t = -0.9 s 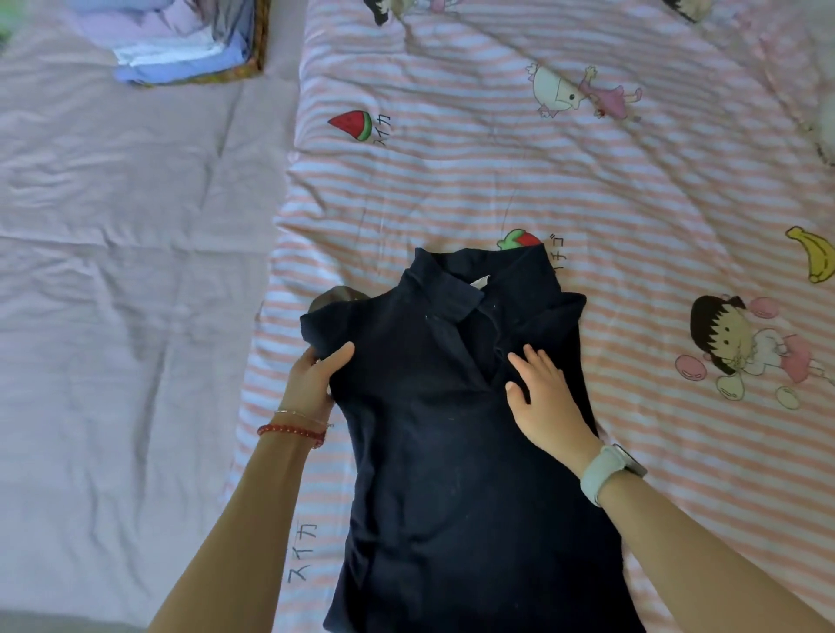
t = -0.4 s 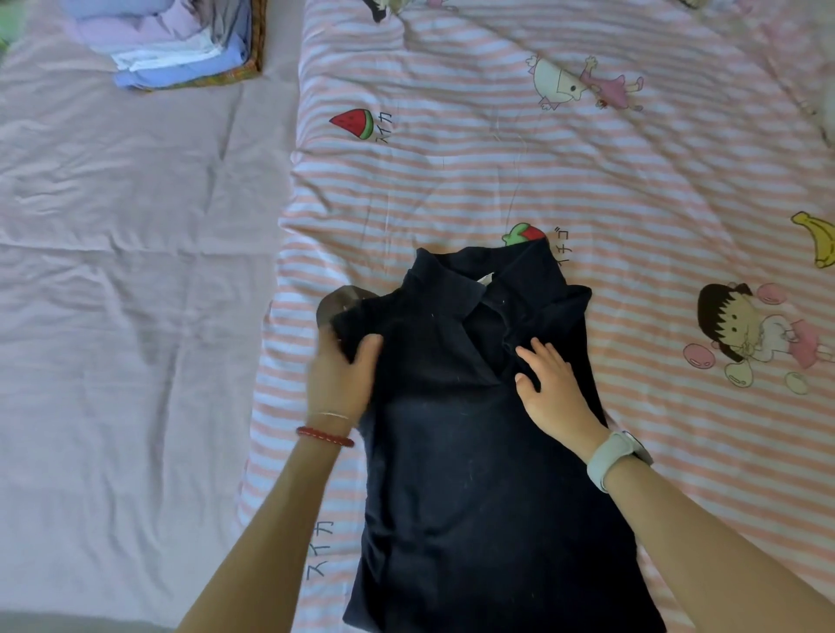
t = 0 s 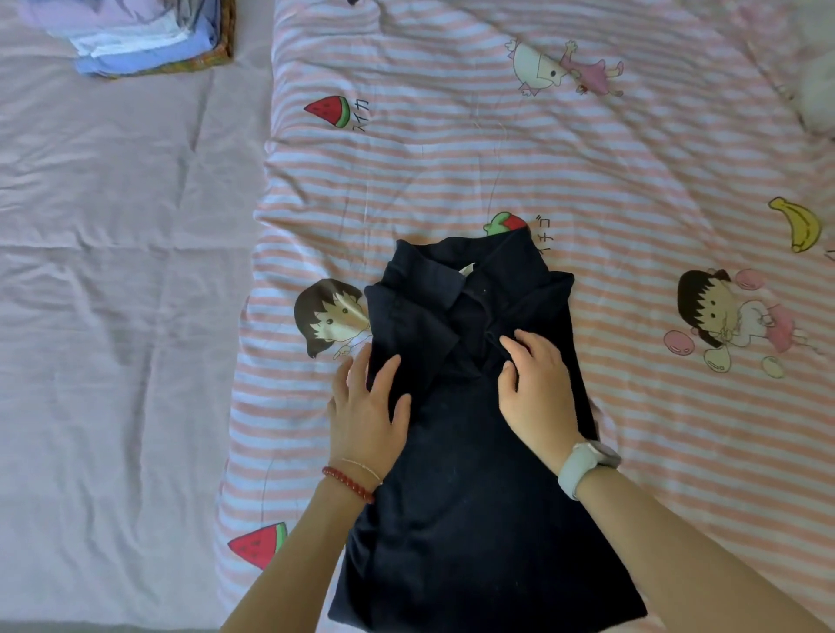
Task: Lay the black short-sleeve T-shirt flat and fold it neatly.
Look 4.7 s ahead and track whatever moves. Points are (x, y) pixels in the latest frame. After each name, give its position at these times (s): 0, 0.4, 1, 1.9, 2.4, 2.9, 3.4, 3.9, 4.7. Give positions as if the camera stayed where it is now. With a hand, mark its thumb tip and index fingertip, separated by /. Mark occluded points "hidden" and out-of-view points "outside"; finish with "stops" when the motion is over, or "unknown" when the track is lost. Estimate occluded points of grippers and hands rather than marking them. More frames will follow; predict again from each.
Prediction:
black short-sleeve T-shirt: (472, 444) (485, 437) (477, 427) (477, 534) (479, 552) (492, 538) (486, 525) (465, 561) (411, 551)
left hand: (403, 394)/(393, 356) (442, 396)/(431, 372) (418, 296)/(406, 282) outside/(389, 622) (396, 461)/(373, 420) (393, 446)/(376, 408) (512, 564)/(515, 496) (426, 509)/(442, 504) (387, 532)/(360, 500)
right hand: (509, 365)/(505, 338) (522, 376)/(515, 348) (519, 284)/(516, 250) outside/(568, 594) (571, 479)/(587, 450) (578, 444)/(594, 414) (566, 482)/(577, 442) (496, 510)/(504, 482) (396, 439)/(405, 436)

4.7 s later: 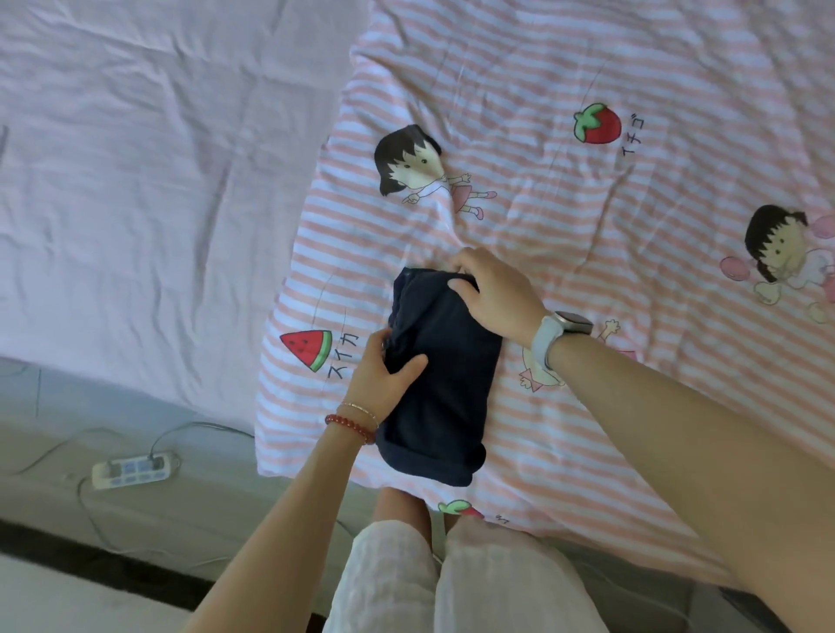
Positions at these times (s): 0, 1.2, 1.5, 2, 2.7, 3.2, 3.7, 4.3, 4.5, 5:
black short-sleeve T-shirt: (438, 375) (433, 370) (439, 371) (489, 331) (452, 337) outside outside outside outside outside
left hand: (421, 355)/(400, 330) (395, 364)/(366, 340) (405, 357)/(392, 339) (412, 319)/(372, 317) (372, 322)/(363, 338) outside outside outside outside outside
right hand: (450, 275)/(457, 278) (441, 294)/(449, 270) (441, 293)/(445, 284) (565, 293)/(564, 292) (533, 306)/(539, 297) (74, 413)/(91, 397) outside outside outside outside

